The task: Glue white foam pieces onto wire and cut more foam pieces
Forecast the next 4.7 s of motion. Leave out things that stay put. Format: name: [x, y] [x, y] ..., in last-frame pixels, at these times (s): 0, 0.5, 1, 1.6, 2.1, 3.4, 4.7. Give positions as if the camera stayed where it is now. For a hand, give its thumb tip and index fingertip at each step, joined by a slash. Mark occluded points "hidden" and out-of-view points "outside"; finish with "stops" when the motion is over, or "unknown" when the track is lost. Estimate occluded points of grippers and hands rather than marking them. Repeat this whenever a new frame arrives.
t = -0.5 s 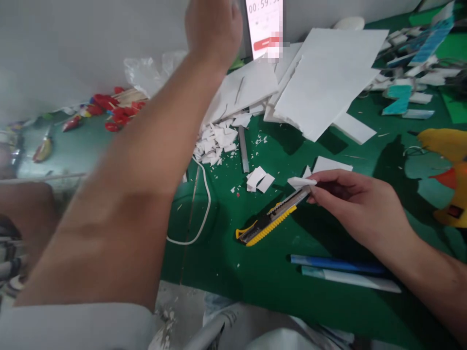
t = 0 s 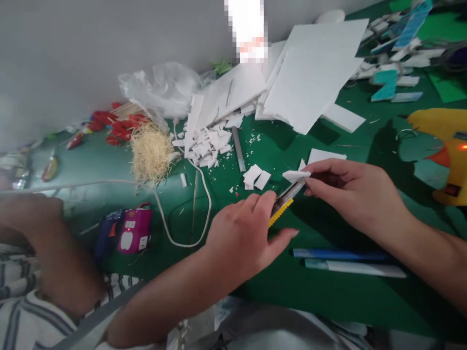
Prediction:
left hand: [286, 219]/[272, 198] [278, 222]/[283, 196] [276, 220]/[283, 195] [278, 218]/[284, 193] [279, 219]/[283, 193] [267, 210]/[277, 193] [269, 211]/[276, 190]
right hand: [306, 181]/[299, 177] [301, 182]/[296, 180] [302, 177]/[299, 176] [304, 177]/[299, 174] [302, 179]/[297, 177] [301, 181]/[288, 177] [297, 178]/[289, 169]

